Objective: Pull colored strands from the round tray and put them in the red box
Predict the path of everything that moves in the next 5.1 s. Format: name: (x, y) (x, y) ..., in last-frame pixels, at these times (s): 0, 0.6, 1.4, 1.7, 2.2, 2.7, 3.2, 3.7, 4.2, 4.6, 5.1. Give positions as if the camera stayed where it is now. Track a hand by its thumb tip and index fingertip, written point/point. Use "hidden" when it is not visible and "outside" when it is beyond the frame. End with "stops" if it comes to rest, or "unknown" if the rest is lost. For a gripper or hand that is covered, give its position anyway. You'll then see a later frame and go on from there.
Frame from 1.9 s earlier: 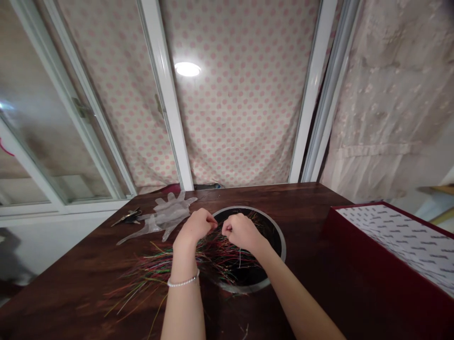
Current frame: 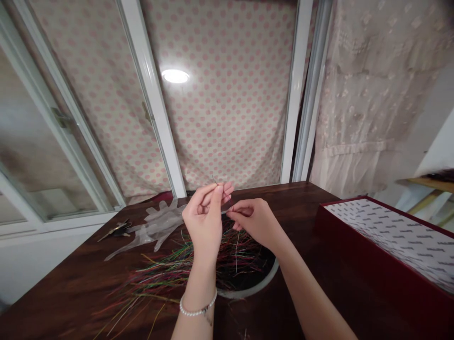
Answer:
thin red strand: (224, 208) (226, 199) (223, 214) (240, 210) (240, 206) (243, 207) (241, 202) (242, 202) (242, 206) (243, 208) (258, 221)
left hand: (221, 188)/(222, 186) (199, 187)/(198, 183) (224, 196)/(226, 192) (241, 211)/(243, 211) (241, 199)/(241, 199) (241, 197)/(242, 198) (236, 196)/(236, 198) (241, 198)/(243, 199) (241, 198)/(243, 200) (243, 200)/(244, 203) (258, 218)/(257, 230)
right hand: (230, 214)/(226, 216) (246, 205)/(242, 205) (246, 200)/(242, 197) (241, 214)/(236, 205) (237, 218)/(246, 207) (243, 211)/(247, 206) (249, 203)/(246, 201) (244, 206)/(241, 207) (242, 208)/(236, 211) (242, 209)/(234, 215) (266, 207)/(261, 202)

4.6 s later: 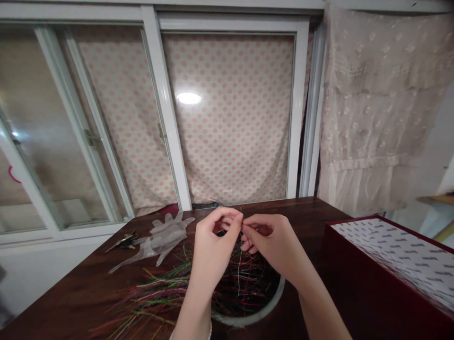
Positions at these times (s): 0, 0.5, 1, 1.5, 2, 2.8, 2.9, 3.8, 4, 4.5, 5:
thin red strand: (242, 225) (254, 239) (261, 260) (264, 261) (261, 242) (253, 232) (252, 231) (254, 229) (253, 227) (253, 224) (249, 222)
left hand: (242, 217)/(243, 220) (254, 236)/(253, 248) (265, 259)/(263, 261) (268, 262)/(265, 263) (260, 244)/(256, 253) (256, 232)/(257, 239) (256, 229)/(256, 236) (257, 229)/(255, 234) (256, 229)/(255, 233) (253, 224)/(252, 230) (248, 222)/(248, 227)
right hand: (241, 226)/(233, 231) (262, 226)/(257, 221) (267, 250)/(263, 238) (266, 253)/(265, 247) (265, 239)/(265, 236) (256, 230)/(251, 212) (254, 228)/(250, 212) (260, 222)/(257, 217) (259, 220)/(256, 216) (259, 218)/(257, 215) (257, 220)/(255, 210)

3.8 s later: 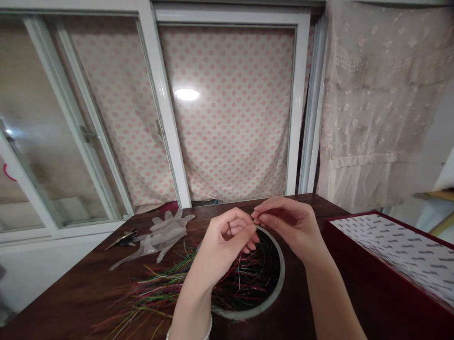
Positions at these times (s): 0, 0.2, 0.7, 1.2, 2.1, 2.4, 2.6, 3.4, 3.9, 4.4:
thin red strand: (255, 225) (254, 223) (254, 220) (250, 218) (244, 213) (242, 210) (241, 209) (247, 213) (252, 217) (249, 213)
left hand: (258, 225)/(255, 229) (257, 224)/(256, 229) (253, 220)/(253, 225) (249, 218)/(249, 223) (242, 215)/(245, 221) (240, 215)/(243, 219) (239, 213)/(241, 216) (239, 220)/(246, 223) (242, 217)/(247, 225) (244, 216)/(251, 223)
right hand: (261, 217)/(258, 213) (260, 216)/(256, 211) (259, 213)/(257, 211) (258, 216)/(256, 206) (250, 210)/(256, 199) (249, 209)/(250, 204) (250, 209)/(247, 204) (259, 211)/(254, 216) (260, 210)/(260, 221) (250, 207)/(256, 223)

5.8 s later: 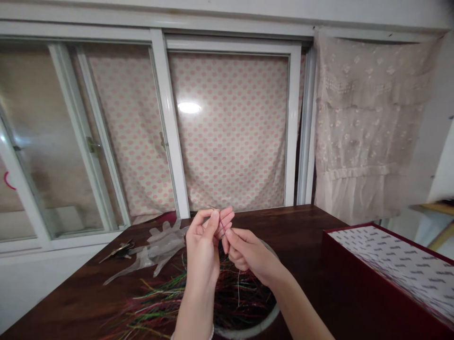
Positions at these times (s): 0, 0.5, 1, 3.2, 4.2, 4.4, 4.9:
thin yellow-green strand: hidden hidden hidden hidden (223, 250) (225, 247) (236, 223)
left hand: (221, 211)/(218, 214) (214, 210)/(212, 214) (216, 211)/(215, 216) (204, 259)/(204, 255) (221, 255)/(223, 254) (223, 257)/(224, 255) (225, 233)/(226, 235)
right hand: (226, 228)/(228, 250) (218, 241)/(220, 249) (222, 236)/(212, 250) (353, 245)/(341, 234) (232, 252)/(220, 256) (233, 243)/(222, 241) (250, 216)/(245, 214)

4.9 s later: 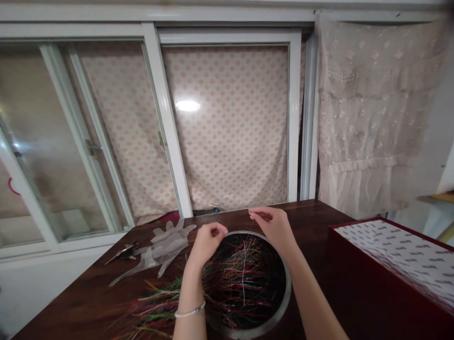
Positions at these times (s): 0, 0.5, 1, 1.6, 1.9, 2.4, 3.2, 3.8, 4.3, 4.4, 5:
thin yellow-green strand: (238, 222) (244, 219) (251, 222) (255, 224) (252, 224) (249, 226) (245, 225) (247, 220) (251, 228) (251, 227) (254, 233)
left hand: (227, 232)/(228, 235) (241, 219)/(242, 220) (249, 223)/(253, 218) (254, 226)/(258, 228) (254, 226)/(257, 231) (247, 229)/(252, 229) (243, 223)/(242, 239) (244, 219)/(242, 235) (249, 227)/(245, 243) (247, 225)/(244, 242) (249, 230)/(246, 244)
right hand: (253, 214)/(247, 212) (252, 221)/(245, 220) (250, 226)/(245, 225) (255, 218)/(254, 216) (256, 220)/(255, 217) (254, 224)/(252, 222) (249, 226)/(251, 220) (252, 217)/(249, 214) (255, 221)/(253, 222) (255, 221)/(253, 222) (260, 225)/(263, 234)

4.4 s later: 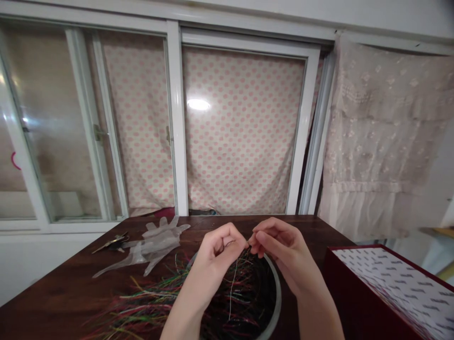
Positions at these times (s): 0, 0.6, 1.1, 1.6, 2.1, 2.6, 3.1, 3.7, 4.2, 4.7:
thin yellow-green strand: (250, 241) (254, 248) (240, 231) (241, 232) (248, 229) (255, 241) (249, 232) (246, 229) (250, 233) (250, 233)
left hand: (247, 238)/(241, 255) (249, 244)/(243, 259) (232, 227)/(231, 240) (237, 231)/(234, 246) (239, 236)/(247, 235) (243, 240)/(254, 248) (243, 233)/(248, 235) (236, 234)/(242, 232) (238, 237)/(250, 236) (236, 239)/(251, 234)
right hand: (256, 235)/(254, 235) (261, 241)/(262, 250) (247, 234)/(246, 237) (250, 234)/(245, 234) (253, 231)/(253, 229) (262, 235)/(266, 244) (255, 231)/(255, 236) (253, 230)/(249, 228) (255, 230)/(257, 242) (252, 229)/(255, 243)

